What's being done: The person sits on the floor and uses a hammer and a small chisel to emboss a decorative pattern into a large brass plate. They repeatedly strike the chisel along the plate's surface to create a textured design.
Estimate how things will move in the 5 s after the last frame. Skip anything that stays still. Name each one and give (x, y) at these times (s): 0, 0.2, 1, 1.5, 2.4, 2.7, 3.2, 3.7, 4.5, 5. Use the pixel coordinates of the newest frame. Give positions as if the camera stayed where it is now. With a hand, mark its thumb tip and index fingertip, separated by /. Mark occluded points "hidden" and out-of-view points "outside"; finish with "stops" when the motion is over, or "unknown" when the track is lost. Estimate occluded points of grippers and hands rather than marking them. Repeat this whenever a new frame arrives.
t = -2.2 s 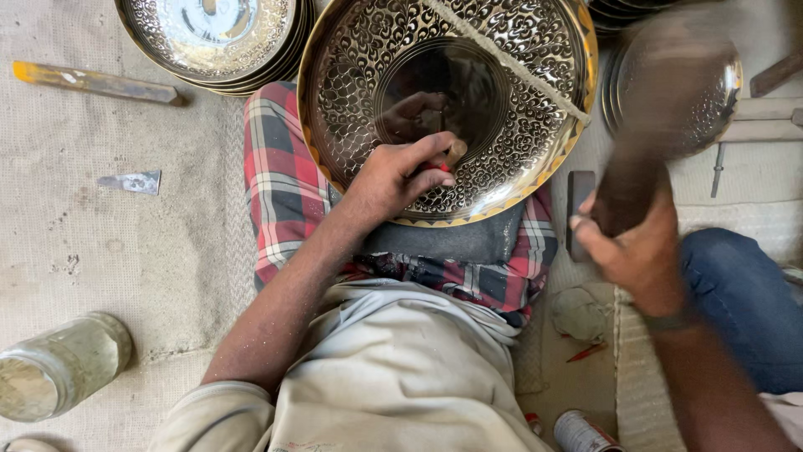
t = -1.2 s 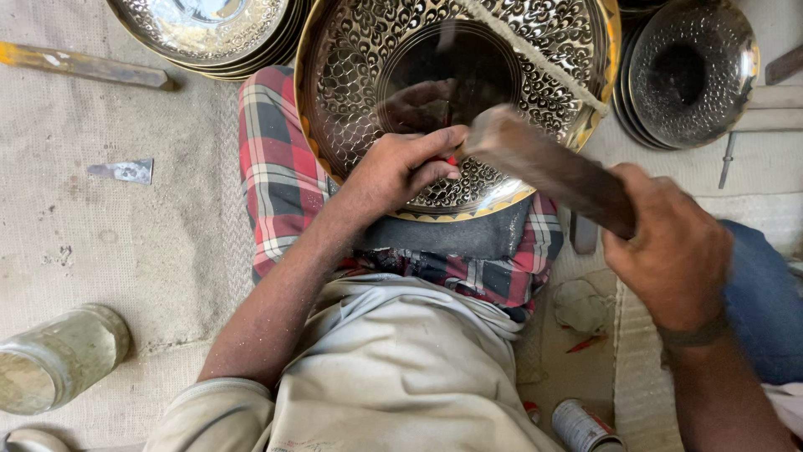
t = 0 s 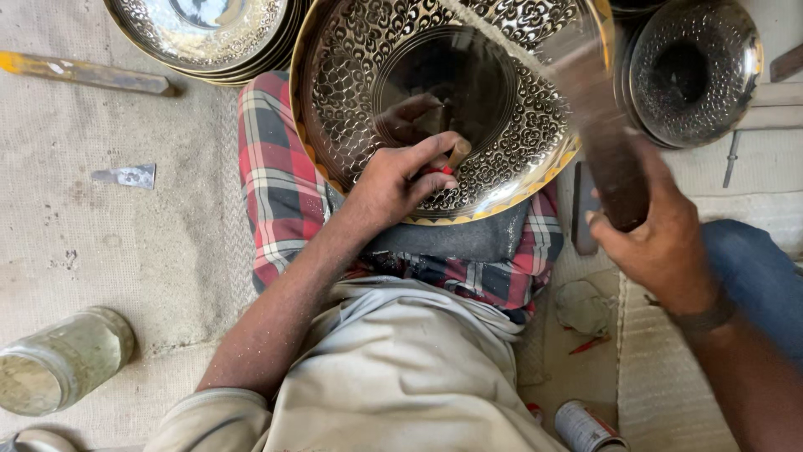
dark wooden mallet bar: (602, 136) (613, 127) (554, 177) (596, 189) (607, 244) (551, 236) (538, 242) (632, 242) (555, 232) (579, 235)
small chisel with red band: (452, 163) (450, 165) (456, 166) (450, 155) (483, 195) (480, 194) (477, 196) (484, 190) stops
left hand: (448, 183)/(456, 137) (449, 186)/(456, 138) (456, 188)/(466, 138) (458, 173)/(465, 123) (462, 201)/(514, 186) (461, 201)/(510, 188) (461, 202)/(505, 192) (464, 205)/(511, 181) stops
right hand: (597, 216)/(621, 130) (605, 230)/(617, 147) (603, 239)/(622, 157) (587, 248)/(631, 197) (549, 269)/(580, 246) (539, 275)/(574, 248) (545, 273)/(582, 248) (558, 264)/(604, 244) (548, 272)/(585, 244) (549, 268)/(593, 248)

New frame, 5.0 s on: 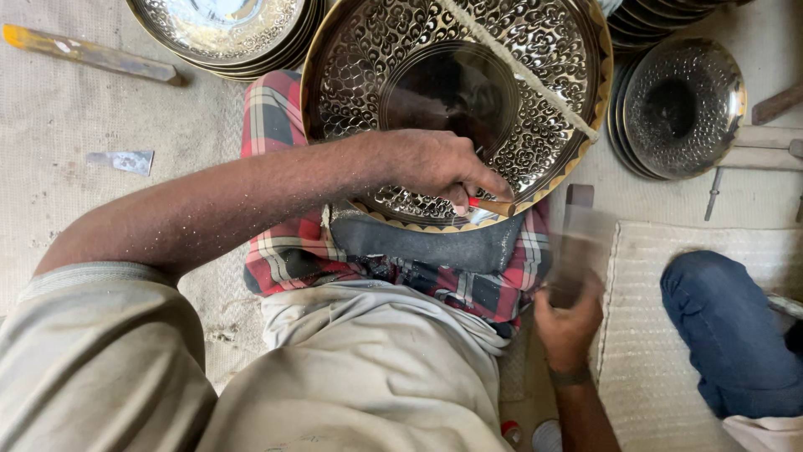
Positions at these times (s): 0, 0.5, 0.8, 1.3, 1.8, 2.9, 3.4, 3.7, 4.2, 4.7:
dark wooden mallet bar: (575, 257) (616, 278) (590, 243) (572, 161) (539, 145) (536, 159) (609, 178) (611, 153) (586, 176) (560, 183)
small chisel with red band: (484, 205) (482, 209) (447, 140) (426, 164) (427, 162) (424, 159) (454, 169) (456, 173) stops
left hand: (467, 214)/(514, 199) (466, 217)/(516, 205) (455, 156)/(458, 107) (437, 182)/(433, 145) (437, 181)/(433, 142) (438, 171)/(432, 135) (452, 192)/(460, 144) (455, 193)/(462, 144) (456, 193)/(466, 144) (459, 195)/(470, 144)
right hand: (543, 287)/(587, 271) (538, 287)/(572, 268) (532, 289)/(576, 264) (557, 243)/(603, 159) (587, 227)/(591, 154) (595, 253)/(598, 159) (572, 259)/(634, 187) (580, 246)/(616, 155) (596, 259)/(605, 180) (593, 262)/(605, 178)

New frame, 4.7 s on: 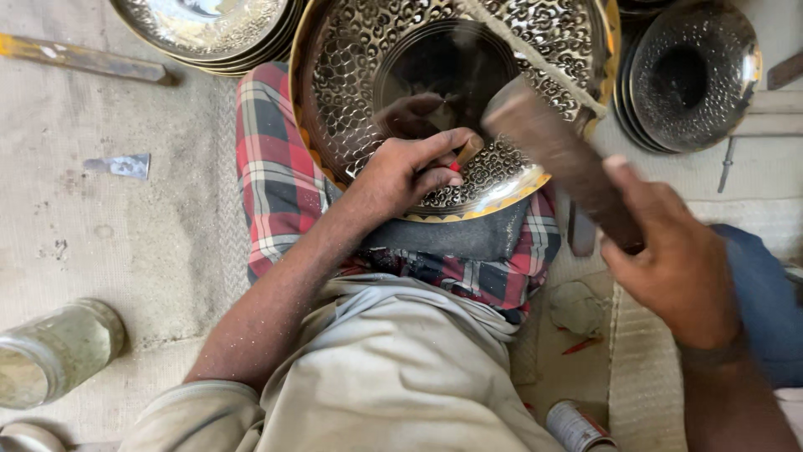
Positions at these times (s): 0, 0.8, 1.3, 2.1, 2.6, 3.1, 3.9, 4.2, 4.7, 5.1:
dark wooden mallet bar: (565, 166) (612, 213) (585, 203) (628, 199) (578, 216) (579, 233) (596, 223) (544, 228) (609, 226) (546, 235)
small chisel with red band: (460, 159) (473, 168) (480, 179) (479, 180) (477, 180) (477, 186) (474, 188) stops
left hand: (460, 183)/(470, 130) (462, 189)/(489, 142) (466, 197)/(498, 155) (465, 196)/(498, 159) (463, 200)/(494, 158) (459, 195)/(500, 164) (456, 204)/(490, 170) (457, 203)/(494, 169) (455, 200)/(492, 175) (458, 197)/(501, 175)
right hand: (601, 245)/(612, 159) (554, 270)/(582, 247) (574, 253)/(601, 215) (575, 256)/(603, 216) (572, 266)/(598, 236) (548, 272)/(576, 245) (557, 265)/(588, 232) (558, 267)/(589, 231) (548, 267)/(585, 234) (546, 267)/(577, 238)

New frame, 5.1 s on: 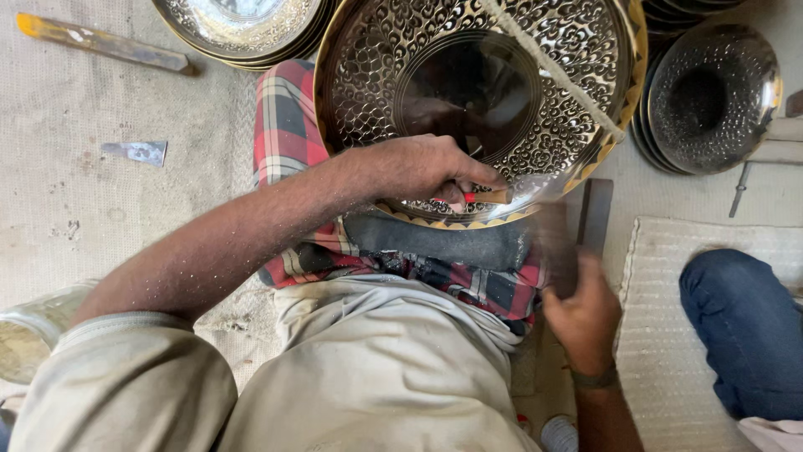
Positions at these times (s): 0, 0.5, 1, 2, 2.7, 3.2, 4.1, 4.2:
dark wooden mallet bar: (555, 249) (700, 196) (590, 196) (710, 208) (601, 201) (628, 193) (621, 186) (720, 193)
small chisel with red band: (481, 197) (484, 146) (492, 157) (492, 153) (489, 158) (485, 159) stops
left hand: (467, 206)/(512, 186) (481, 173)/(502, 123) (479, 180)/(508, 137) (485, 176)/(515, 130) (477, 181)/(511, 135) (476, 181)/(512, 137) (474, 182)/(499, 131) (473, 184)/(497, 135)
right hand: (553, 281)/(586, 254) (552, 236)/(613, 205) (585, 254)/(627, 221) (598, 250)/(635, 229) (583, 237)/(636, 197) (587, 253)/(628, 207) (591, 245)/(640, 208) (591, 241)/(636, 213)

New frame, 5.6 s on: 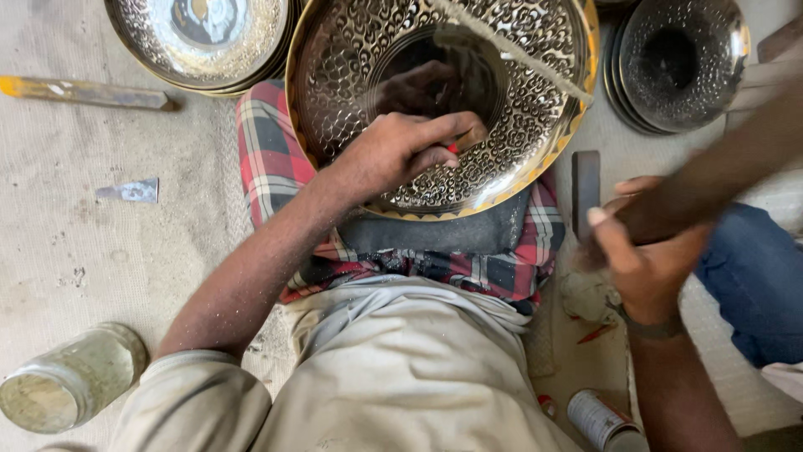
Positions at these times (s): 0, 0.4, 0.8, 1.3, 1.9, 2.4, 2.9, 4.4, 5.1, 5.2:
dark wooden mallet bar: (715, 173) (704, 156) (568, 163) (540, 172) (571, 151) (532, 158) (603, 145) (522, 117) (498, 158) (517, 136)
small chisel with red band: (459, 143) (454, 152) (458, 152) (453, 153) (445, 150) (447, 154) (444, 156) (402, 160) stops
left hand: (456, 168)/(476, 125) (449, 175)/(465, 128) (450, 172)/(470, 125) (447, 175)/(471, 128) (444, 175)/(455, 124) (443, 175)/(459, 127) (440, 176)/(459, 128) (407, 180)/(398, 135) stops
right hand: (594, 214)/(648, 172) (583, 212)/(658, 151) (568, 216)/(602, 158) (575, 223)/(622, 162) (579, 224)/(617, 155) (568, 215)/(589, 150) (566, 215)/(609, 154) (565, 194)/(558, 121) (562, 213)/(546, 142) (556, 215)/(560, 141)

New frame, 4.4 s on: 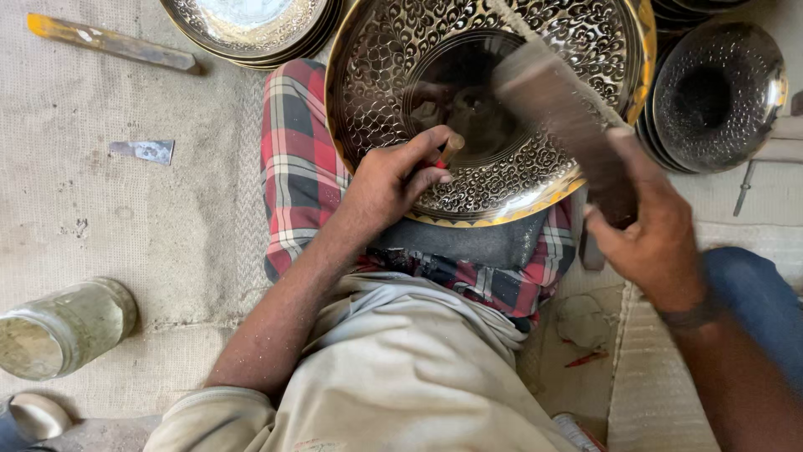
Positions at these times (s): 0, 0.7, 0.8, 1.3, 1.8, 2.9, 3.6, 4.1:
dark wooden mallet bar: (571, 132) (541, 168) (569, 149) (550, 145) (510, 145) (509, 128) (642, 124) (678, 99)
small chisel with red band: (445, 156) (444, 158) (441, 156) (441, 158) (405, 169) (405, 171) (365, 141) (414, 146)
left hand: (446, 176)/(447, 130) (448, 179)/(448, 128) (445, 179)/(450, 133) (442, 180)/(446, 137) (418, 180)/(399, 148) (419, 185)/(401, 150) (383, 145)/(361, 117) (428, 169)/(412, 119)
right hand: (598, 214)/(610, 141) (593, 232)/(597, 160) (591, 232)/(617, 160) (599, 217)/(645, 148) (573, 209)/(567, 138) (589, 199)/(544, 131) (562, 203)/(634, 151) (593, 177)/(661, 143)

